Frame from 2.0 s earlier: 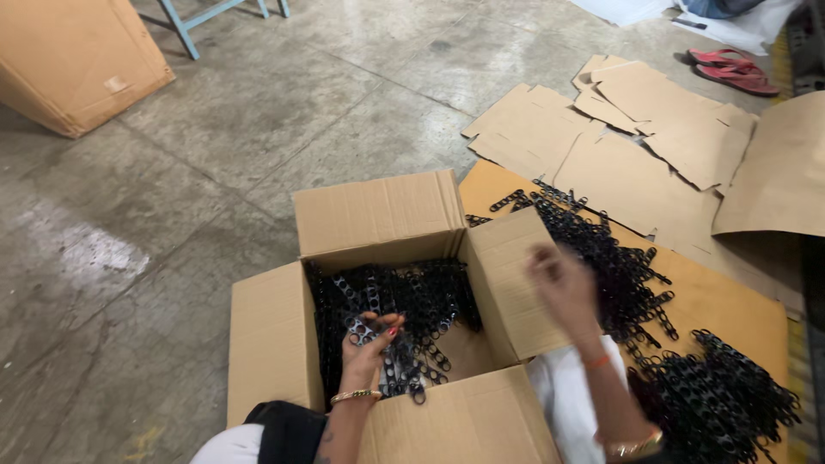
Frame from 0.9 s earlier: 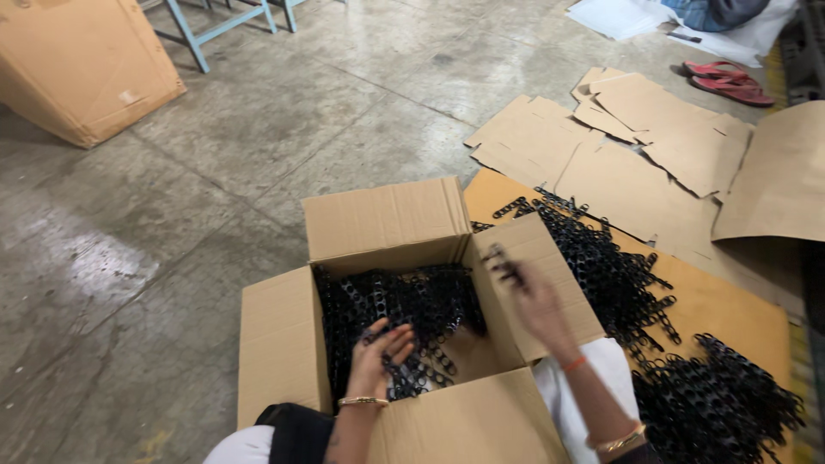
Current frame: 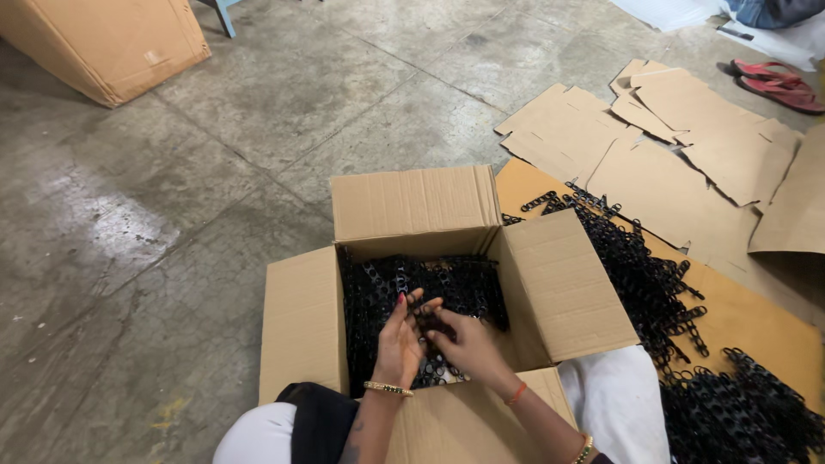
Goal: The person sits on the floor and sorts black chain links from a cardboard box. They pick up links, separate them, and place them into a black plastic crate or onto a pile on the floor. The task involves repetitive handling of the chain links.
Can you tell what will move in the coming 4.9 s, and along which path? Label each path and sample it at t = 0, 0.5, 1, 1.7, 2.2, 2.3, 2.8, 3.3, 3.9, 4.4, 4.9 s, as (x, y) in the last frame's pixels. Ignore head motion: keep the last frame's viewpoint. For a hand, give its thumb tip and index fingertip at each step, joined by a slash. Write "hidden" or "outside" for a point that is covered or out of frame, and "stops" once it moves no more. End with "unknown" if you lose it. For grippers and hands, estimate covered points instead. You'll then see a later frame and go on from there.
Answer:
small bunch of black chain links: (423, 322) (574, 246) hidden hidden hidden hidden hidden hidden hidden hidden hidden
large bunch of black chain links: (467, 284) (467, 284) (467, 284) (467, 284) (454, 285) (453, 286) (451, 299) (453, 291) (405, 292) (400, 293) (416, 297)
left hand: (399, 297)/(421, 290) (377, 303)/(380, 303) (387, 310)/(390, 307) (394, 309)/(399, 304) (395, 308)/(399, 305) (396, 308)/(402, 305) (398, 309)/(402, 305) (423, 307)/(421, 297) (430, 313)/(411, 295) (422, 311)/(417, 296) (432, 319)/(419, 297)
right hand: (431, 335)/(432, 323) (582, 263)/(578, 248) (494, 289)/(512, 286) (461, 291)/(491, 269) (444, 293)/(485, 275) (447, 293)/(480, 278) (452, 282)/(455, 286) (454, 288)/(456, 272) (440, 294)/(430, 281) (443, 319)/(434, 315) (462, 299)/(458, 297)

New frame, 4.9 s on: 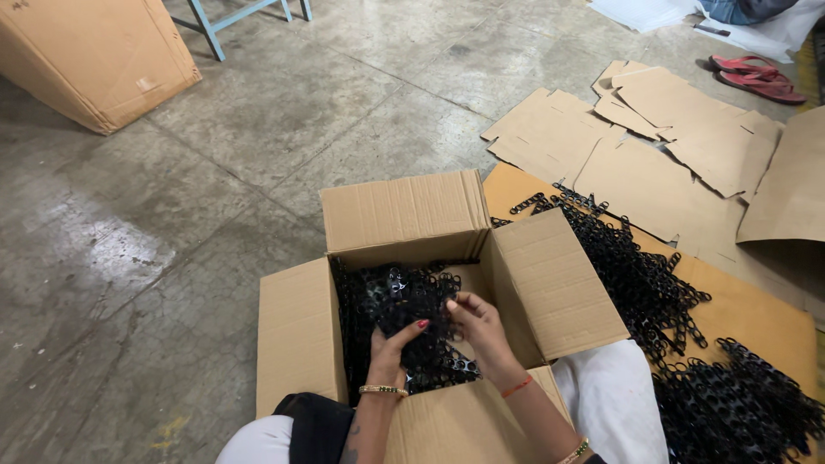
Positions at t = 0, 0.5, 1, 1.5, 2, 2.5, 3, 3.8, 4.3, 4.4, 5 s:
large bunch of black chain links: (406, 304) (389, 303) (410, 309) (419, 313) (392, 306) (394, 307) (395, 308) (393, 305) (374, 311) (373, 309) (382, 313)
few black chain link strips: hidden (452, 315) (477, 311) (476, 288) (644, 227) hidden hidden hidden hidden hidden hidden
few black chain link strips: hidden hidden hidden hidden hidden hidden hidden (443, 308) (507, 290) (533, 279) hidden
left hand: (423, 325)/(410, 304) (409, 315)/(388, 302) (434, 339)/(415, 314) (440, 345)/(420, 316) (414, 328)/(402, 312) (415, 327)/(398, 312) (428, 330)/(407, 309) (420, 324)/(401, 309) (400, 317)/(383, 311) (399, 318)/(383, 312) (410, 322)/(393, 314)
right hand: (452, 303)/(448, 302) (453, 298)/(446, 294) (467, 292)/(471, 295) (465, 281)/(463, 274) (628, 229)/(628, 221) (442, 324)/(438, 313) (434, 332)/(433, 325) (439, 315)/(441, 311) (515, 261)/(516, 258) (542, 248)/(535, 248) (511, 260)/(512, 251)

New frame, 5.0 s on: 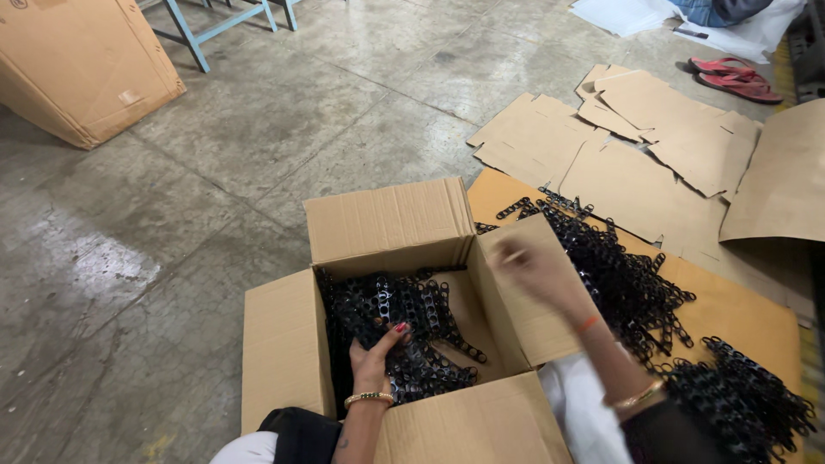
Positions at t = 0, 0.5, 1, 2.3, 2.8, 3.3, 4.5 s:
large bunch of black chain links: (371, 320) (390, 315) (392, 317) (384, 325) (400, 327) (387, 334) (396, 335)
few black chain link strips: hidden hidden hidden hidden (429, 305) (497, 282) hidden
left hand: (399, 329)/(383, 321) (413, 331)/(405, 318) (409, 330)/(397, 320) (414, 333)/(402, 325) (424, 336)/(425, 328) (407, 326)/(409, 325) (423, 336)/(425, 325)
right hand: (498, 264)/(500, 255) (436, 308)/(432, 307) (440, 315)/(437, 314) (466, 305)/(465, 300) (420, 304)/(424, 311) (506, 265)/(497, 269) (433, 310)/(428, 317)

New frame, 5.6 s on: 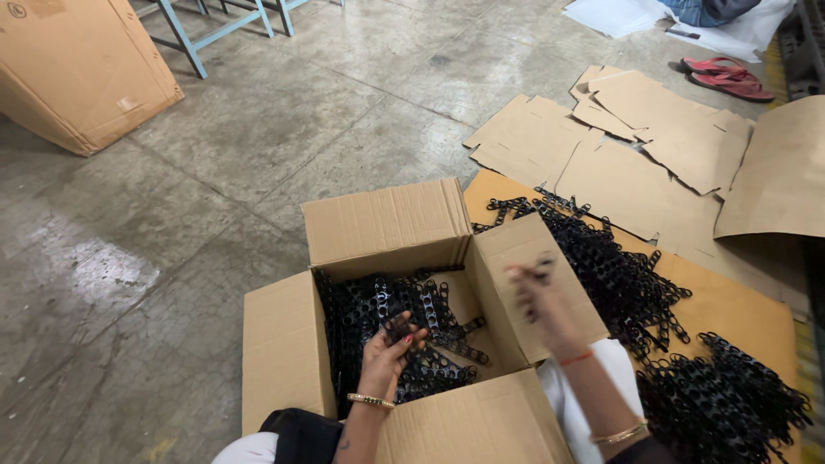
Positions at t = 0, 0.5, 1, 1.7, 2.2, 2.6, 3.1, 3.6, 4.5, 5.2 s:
few black chain link strips: hidden (437, 317) (471, 311) hidden hidden hidden hidden hidden hidden hidden
few black chain link strips: hidden hidden hidden hidden hidden (455, 322) (450, 308) (568, 242) hidden hidden
small bunch of black chain links: hidden hidden hidden hidden (378, 320) (377, 326) (368, 331) (352, 343) (628, 257) hidden
left hand: (408, 338)/(407, 318) (415, 333)/(415, 313) (404, 335)/(404, 311) (389, 343)/(383, 326) (390, 339)/(383, 325) (377, 321)/(382, 315) (370, 326)/(370, 318) (349, 336)/(349, 325) (616, 226)/(627, 235) (570, 274)/(573, 276)
right hand: (512, 274)/(511, 273) (421, 317)/(422, 320) (451, 300)/(454, 306) (451, 306)/(457, 296) (424, 329)/(427, 316) (471, 329)/(464, 314) (452, 312)/(455, 305) (557, 251)/(565, 239) (674, 288)/(671, 277) (757, 327)/(745, 330)

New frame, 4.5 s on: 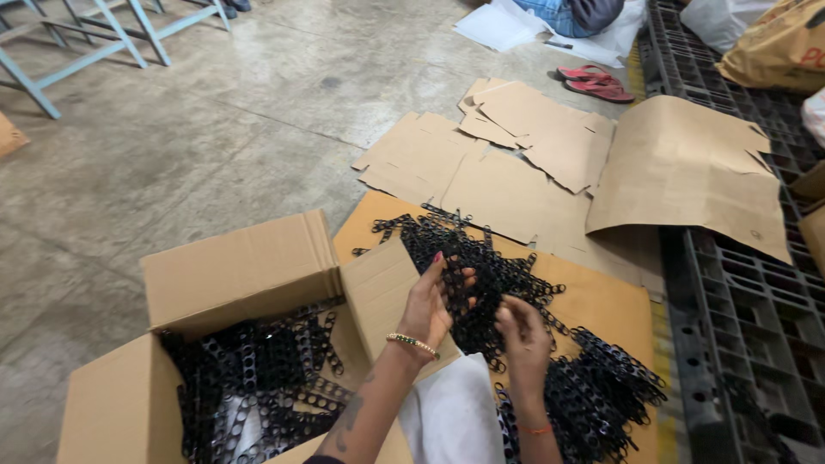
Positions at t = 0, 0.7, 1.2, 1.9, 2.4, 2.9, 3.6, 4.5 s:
black chain link strip: hidden (580, 313) (777, 408) (766, 410) hidden hidden hidden hidden
white foam sheet: (241, 425) (241, 425) (241, 425) (241, 425) (241, 425) (241, 425) (252, 416) (272, 415)
left hand: (438, 257)/(456, 262) (424, 302)/(436, 301) (373, 316)/(389, 313) (346, 324)/(360, 320) (303, 322)/(308, 315) (276, 359)/(250, 349) (238, 360)/(215, 345) (249, 367)/(222, 348)
right hand: (502, 311)/(503, 299) (593, 333)/(588, 336) (782, 416)/(792, 416) (751, 411)/(790, 414) (634, 365)/(637, 361) (342, 350)/(363, 332) (285, 448)/(254, 436) (281, 376)/(272, 377)

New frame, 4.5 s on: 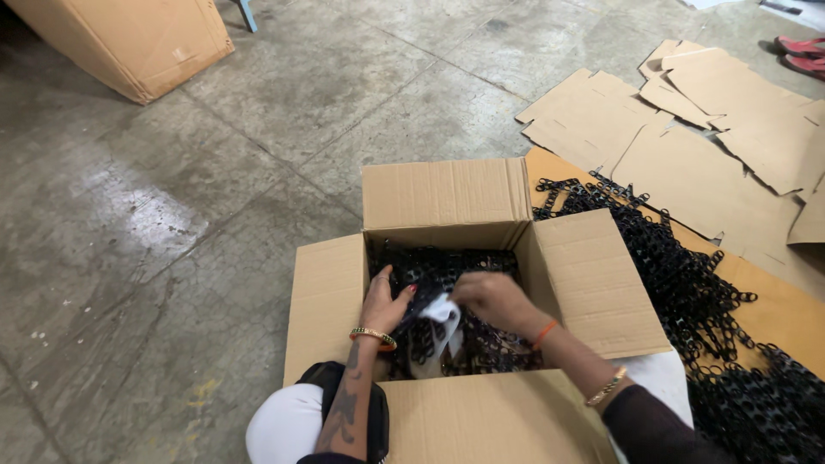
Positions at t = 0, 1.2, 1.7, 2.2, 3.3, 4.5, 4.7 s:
white foam sheet: (437, 334) (748, 412) hidden hidden hidden hidden hidden
large bunch of black chain links: hidden (451, 273) (451, 273) (451, 273) (451, 273) (442, 269) (424, 283)
left hand: (412, 288)/(387, 265) (407, 294)/(398, 274) (394, 288)/(389, 273) (397, 295)/(385, 278) (412, 302)/(375, 282) (419, 292)/(395, 275) (450, 303)/(423, 278)
right hand: (461, 301)/(453, 300) (664, 318)/(656, 298) (787, 434)/(782, 413) outside (476, 290)/(497, 262) (460, 305)/(483, 258) (439, 325)/(458, 269)

